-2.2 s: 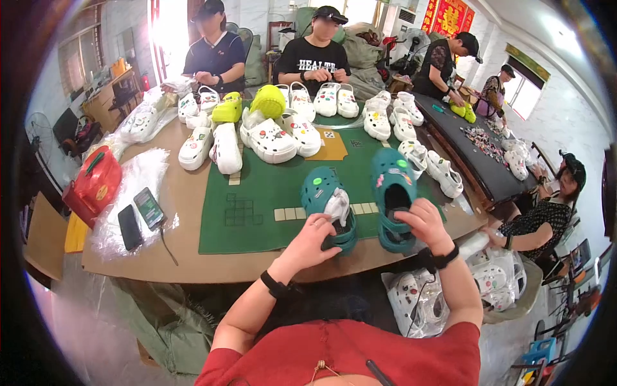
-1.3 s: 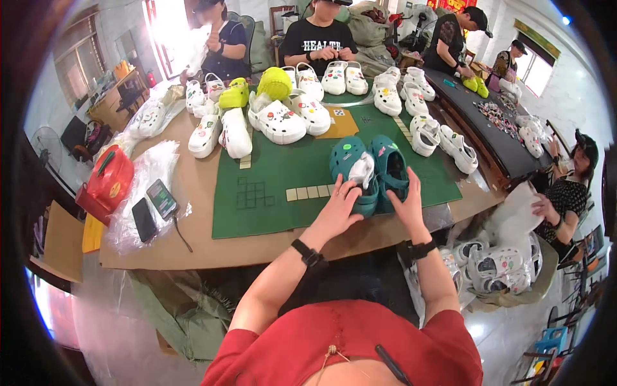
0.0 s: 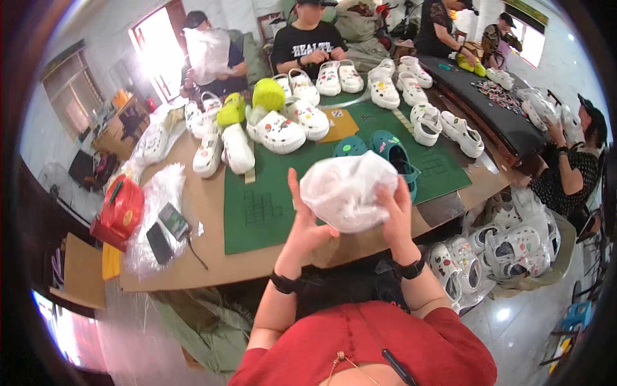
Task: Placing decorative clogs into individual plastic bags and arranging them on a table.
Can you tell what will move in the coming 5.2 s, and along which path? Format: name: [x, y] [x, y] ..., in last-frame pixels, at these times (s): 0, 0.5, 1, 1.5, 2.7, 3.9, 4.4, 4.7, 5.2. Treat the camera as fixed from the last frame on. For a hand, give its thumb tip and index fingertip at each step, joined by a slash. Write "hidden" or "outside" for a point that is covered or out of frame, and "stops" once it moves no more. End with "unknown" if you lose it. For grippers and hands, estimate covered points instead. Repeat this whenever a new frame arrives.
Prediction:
teal clog with charms: [351, 148] [351, 148] [351, 148] [351, 148] [351, 148] [431, 239] [361, 250] [358, 263] [352, 247]
teal clog with charms: [396, 159] [396, 159] [396, 159] [396, 159] [387, 161] hidden [371, 202] [365, 212] [384, 210]
clear plastic bag: [348, 191] [302, 210] [270, 185] [300, 208] [300, 208] [314, 193] [312, 175] [311, 177] [318, 174]
left hand: [344, 231]/[298, 170] [215, 215]/[219, 207] [248, 234]/[244, 235] [283, 250]/[268, 221] [286, 269]/[293, 250] [326, 241]/[334, 216] [315, 216]/[310, 193] [308, 205]/[303, 202] [314, 211]/[315, 197]
right hand: [379, 183]/[380, 181] [395, 202]/[381, 198] [350, 204]/[364, 168] [352, 223]/[355, 197] [377, 170]/[392, 161] [455, 239]/[453, 220] [395, 240]/[383, 226] [395, 251]/[383, 235] [378, 232]/[388, 221]

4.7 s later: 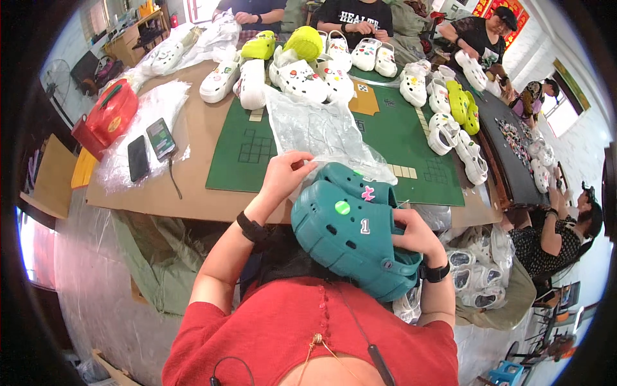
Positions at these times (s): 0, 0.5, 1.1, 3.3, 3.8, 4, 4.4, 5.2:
teal clog with charms: [352, 239] [348, 221] [342, 194] [326, 192] stops
teal clog with charms: [364, 191] [383, 196] [383, 171] [371, 183] [371, 183] [371, 183] [371, 183] [367, 189]
left hand: [311, 163]/[307, 159] [320, 171]/[328, 157] [323, 208]/[334, 188] unknown
right hand: [383, 239]/[376, 220] [372, 216]/[384, 208] [367, 200]/[384, 190] unknown

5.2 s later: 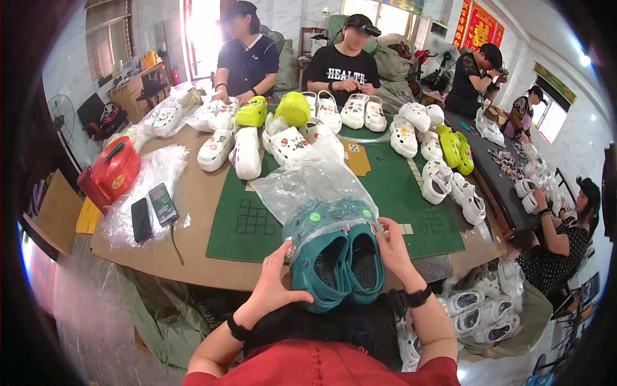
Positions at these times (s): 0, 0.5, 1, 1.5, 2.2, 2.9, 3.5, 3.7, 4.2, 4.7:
teal clog with charms: [318, 259] [312, 274] [307, 258] [305, 250] [305, 247] [308, 243] [308, 225] [309, 221] [298, 228] [298, 228]
teal clog with charms: [361, 253] [357, 274] [351, 266] [347, 261] [349, 260] [349, 260] [351, 228] [354, 223] [344, 231] [344, 231]
clear plastic bag: [318, 201] [322, 210] [325, 208] [325, 214] [330, 219] [331, 221] [328, 226] [326, 226] [323, 232] [325, 235]
left hand: [313, 300]/[289, 243] [304, 319]/[283, 261] [295, 278]/[273, 244] [285, 262]/[275, 250] [279, 272]/[280, 264] [308, 287]/[282, 254] [293, 277]/[297, 261] [267, 261]/[276, 245] [273, 271]/[272, 244] [255, 272]/[263, 252]
right hand: [377, 233]/[380, 218] [376, 258]/[374, 250] [381, 243]/[370, 247] [371, 250]/[373, 246] [383, 265]/[383, 259] [352, 309]/[367, 266] [350, 270]/[368, 260] [360, 265]/[376, 258] [382, 283]/[384, 275] [391, 281]/[385, 277]

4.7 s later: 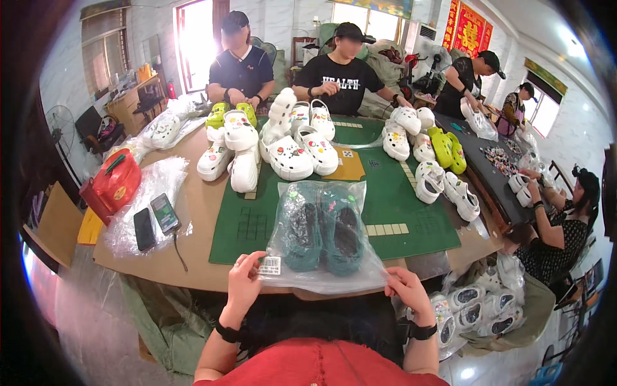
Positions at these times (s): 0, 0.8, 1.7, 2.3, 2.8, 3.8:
clear plastic bag: [323, 237] [315, 238] [314, 236] [317, 237] [318, 236] [335, 227]
left hand: [257, 275]/[264, 255] [370, 305]/[376, 289] [369, 297]/[379, 289] [339, 287]/[343, 282] [254, 279]/[255, 274] [270, 265]/[276, 247]
right hand: [389, 278]/[383, 275] [377, 289]/[371, 279] [379, 289]/[371, 279] [395, 278]/[394, 269] [401, 274]/[401, 265] [300, 273]/[316, 246]

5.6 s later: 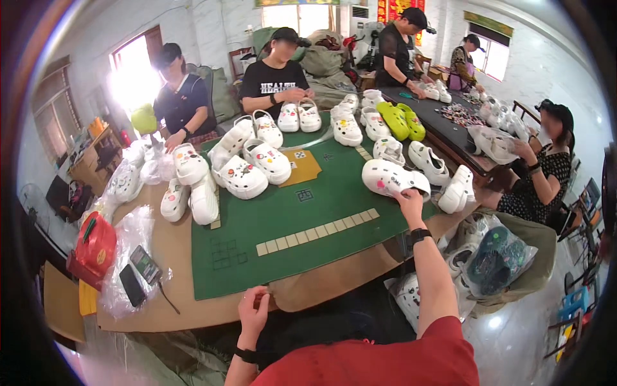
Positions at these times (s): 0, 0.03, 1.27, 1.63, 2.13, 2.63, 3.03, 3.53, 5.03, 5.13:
white clog with pink and gray charms: [395, 180] [395, 183] [240, 267] [251, 266] [274, 242] [248, 243] [243, 244] stops
white clog with pink charms: hidden hidden [313, 225] [303, 205] [306, 232] [304, 234] [297, 231] stops
clear plastic bag: hidden hidden hidden hidden [313, 230] [312, 230] [310, 230] [341, 251] [260, 278] [258, 273]
left hand: [266, 295]/[264, 289] [266, 296]/[265, 290] [230, 278]/[225, 267] [233, 267]/[236, 260] [258, 234]/[260, 228] [327, 277]/[306, 244] [323, 274]/[312, 251] [322, 272]/[311, 253] [192, 289]/[193, 276] [194, 288]/[187, 272]
right hand: [394, 195]/[401, 195] [391, 192]/[397, 193] [363, 251]/[355, 214] [343, 204]/[338, 174] [312, 249]/[319, 247] [320, 238]/[325, 230] [316, 243]/[316, 231] [373, 229]/[368, 228] [351, 208]/[348, 211] [355, 206]/[349, 205]

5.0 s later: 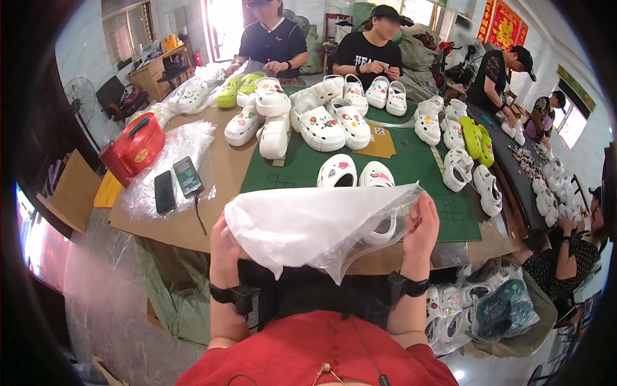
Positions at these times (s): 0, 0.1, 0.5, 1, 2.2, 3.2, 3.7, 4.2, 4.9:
white clog with pink and gray charms: [337, 176] [337, 176] [337, 176] [337, 176] [451, 222] [367, 222] [367, 217] [438, 232] [430, 239]
white clog with pink charms: [379, 193] [379, 193] [379, 193] [379, 193] [494, 236] [405, 221] [402, 209] [471, 243] [467, 253]
clear plastic bag: [318, 227] [319, 222] [302, 217] [282, 221] [354, 203] [338, 194] [338, 194] [338, 194] [354, 203]
left hand: [235, 215]/[241, 202] [239, 214]/[237, 195] [257, 207]/[211, 189] [299, 276]/[290, 232] [343, 253]/[358, 213] [310, 249]/[317, 242] [318, 262]/[319, 248] [319, 254]/[321, 245] [319, 250]/[323, 244]
right hand: [425, 197]/[421, 199] [427, 197]/[422, 194] [365, 217]/[369, 209] [375, 223]/[384, 222] [465, 257]/[474, 247] [383, 235]/[395, 230] [384, 222]/[395, 221] [452, 246]/[463, 242] [446, 258]/[460, 245]

